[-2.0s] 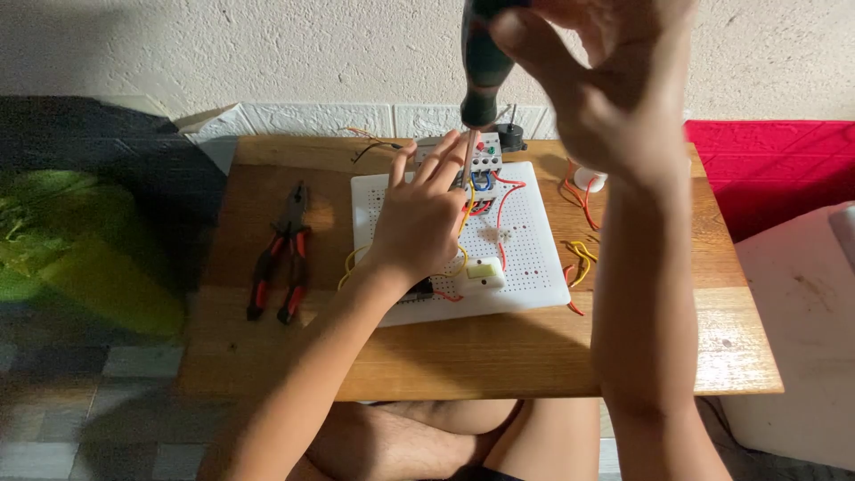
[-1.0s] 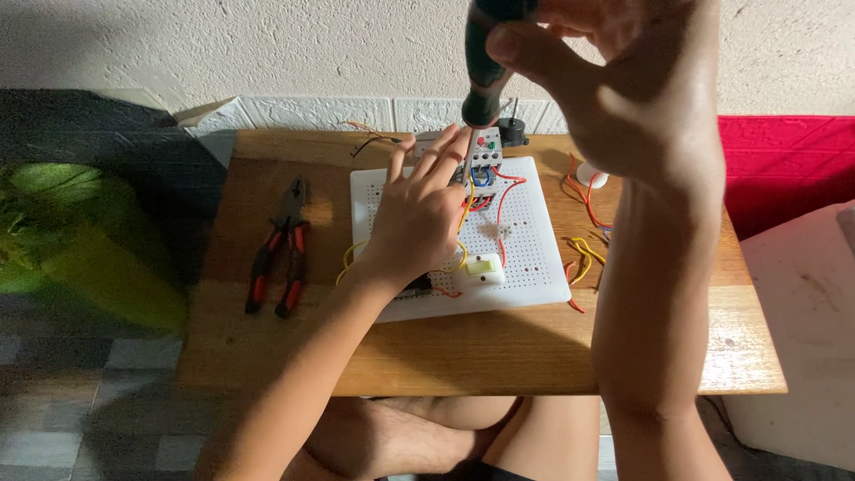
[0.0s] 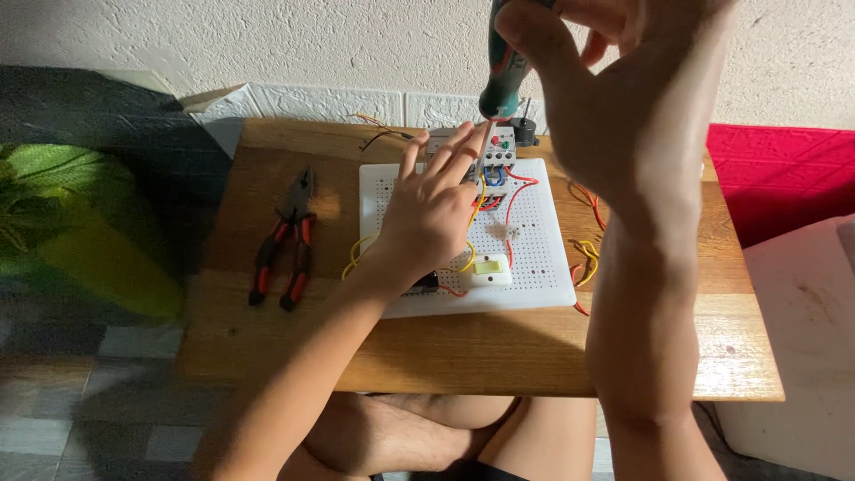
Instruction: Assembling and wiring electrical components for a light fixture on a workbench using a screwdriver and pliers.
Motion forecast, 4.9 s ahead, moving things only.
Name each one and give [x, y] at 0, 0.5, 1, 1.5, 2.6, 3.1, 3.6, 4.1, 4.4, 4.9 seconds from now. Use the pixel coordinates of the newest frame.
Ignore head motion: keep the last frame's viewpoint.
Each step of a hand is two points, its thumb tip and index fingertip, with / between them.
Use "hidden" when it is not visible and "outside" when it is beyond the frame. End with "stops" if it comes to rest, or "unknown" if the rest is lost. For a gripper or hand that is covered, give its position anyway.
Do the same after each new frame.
green-handled screwdriver: [505, 77] [517, 86] [507, 80] [511, 76] [509, 77] [507, 79] [502, 89] [518, 84] [532, 76] [488, 82]
left hand: [457, 197]/[455, 217] [453, 202]/[451, 225] [461, 197]/[453, 222] [465, 200]/[454, 222] [453, 178]/[456, 153] [467, 173]/[480, 147] [464, 174]/[481, 141] [422, 179]/[423, 117] [430, 192]/[441, 130] [421, 176]/[437, 130]
right hand: [517, 11]/outside [538, 36]/outside [519, 25]/outside [510, 10]/outside [510, 34]/outside [524, 36]/outside [502, 26]/[521, 35] [529, 24]/[548, 9] outside [544, 13]/outside

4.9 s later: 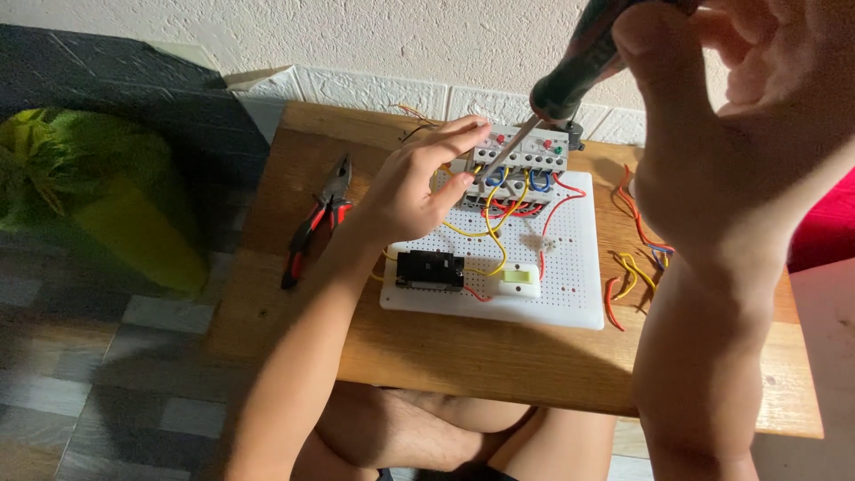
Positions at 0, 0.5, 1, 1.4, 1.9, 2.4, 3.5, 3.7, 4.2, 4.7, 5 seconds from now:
green-handled screwdriver: [568, 80] [532, 81] [528, 85] [562, 78] [570, 82] [554, 78] [526, 81] [517, 91] [538, 67] [521, 64] [527, 63]
left hand: [465, 174]/[487, 128] [459, 173]/[487, 128] [461, 174]/[486, 127] [454, 174]/[467, 139] [473, 210]/[493, 231] [477, 195]/[475, 211] [475, 209]/[470, 222] [472, 168]/[467, 133] [566, 28]/outside [571, 27]/outside [572, 29]/outside
right hand: [641, 11]/outside [562, 27]/outside [579, 50]/outside [562, 30]/outside [588, 16]/outside outside [545, 26]/outside [522, 36]/outside [601, 4]/outside [492, 205]/[484, 206] [492, 203]/[477, 201]

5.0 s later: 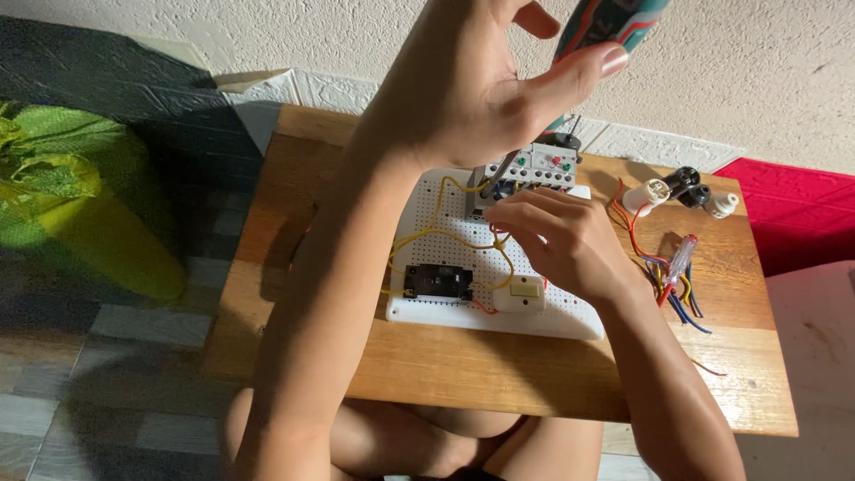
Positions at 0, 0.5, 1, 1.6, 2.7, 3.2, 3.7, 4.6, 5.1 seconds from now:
green-handled screwdriver: [564, 91] [564, 94] [574, 91] [581, 83] hidden [568, 92] [581, 92] [587, 92] [576, 98]
left hand: [613, 62]/[606, 9] [615, 65]/[593, 27] [618, 54]/[612, 6] [653, 95]/outside [457, 209]/[458, 230] [460, 215]/[449, 231] [472, 224]/[470, 233] [467, 215]/[460, 236] [459, 212]/[451, 233]
right hand: [505, 218]/[490, 217] [516, 231]/[478, 215] [542, 214]/[532, 207] outside unknown

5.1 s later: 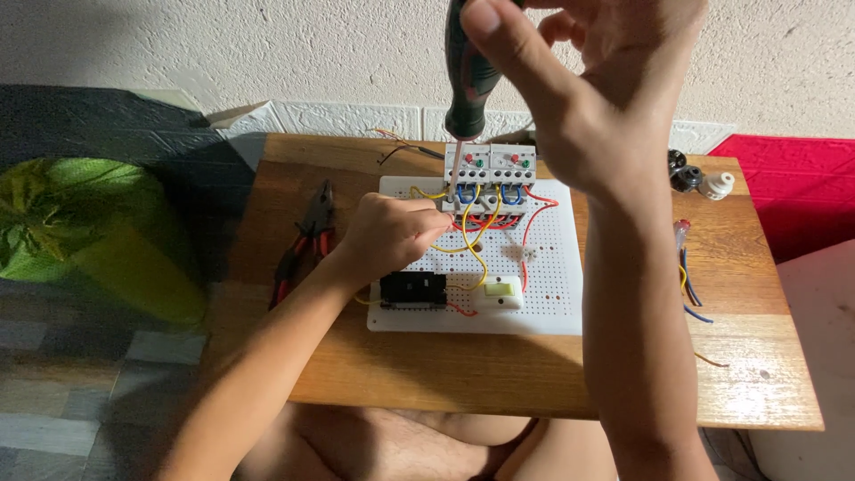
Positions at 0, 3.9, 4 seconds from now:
right hand: outside outside/[492, 20] unknown

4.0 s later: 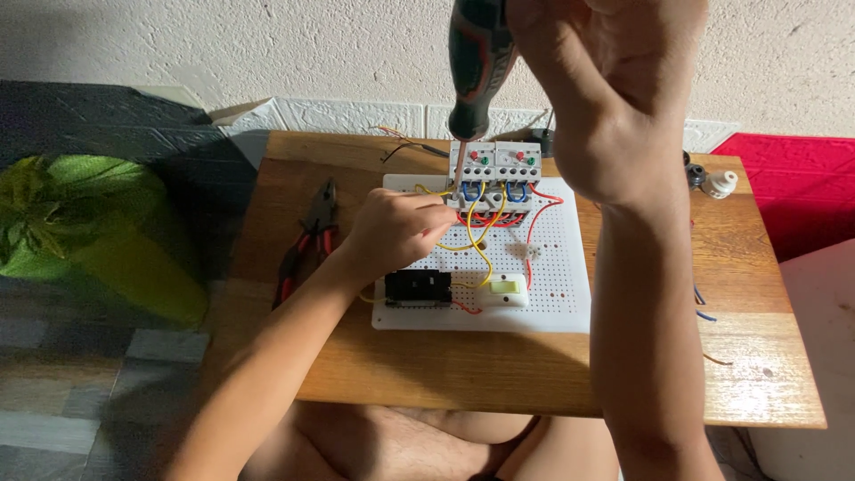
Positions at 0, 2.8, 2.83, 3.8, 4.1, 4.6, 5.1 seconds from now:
green-handled screwdriver: hidden [494, 84] [494, 84] [479, 92] [474, 95] [468, 99] [484, 92]
left hand: [434, 211]/[429, 231] [472, 237]/[472, 157] [475, 242]/[471, 156] [473, 228]/[473, 141] [471, 226]/[471, 140] [475, 230]/[470, 143] [467, 225]/[471, 143]

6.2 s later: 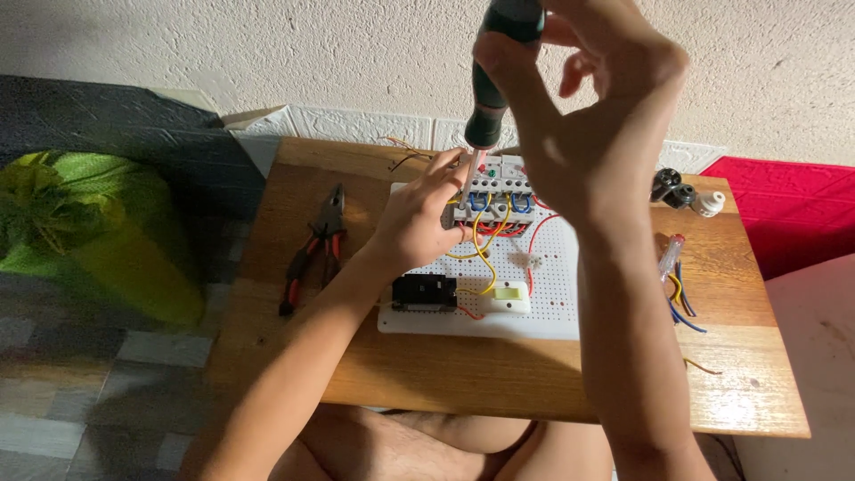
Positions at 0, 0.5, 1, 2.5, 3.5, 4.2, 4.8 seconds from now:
right hand: [496, 44]/[499, 17] [502, 51]/[513, 6] [506, 58]/[504, 12] [466, 62]/[494, 15] [491, 68]/[526, 10] [512, 25]/outside [499, 35]/[522, 6]

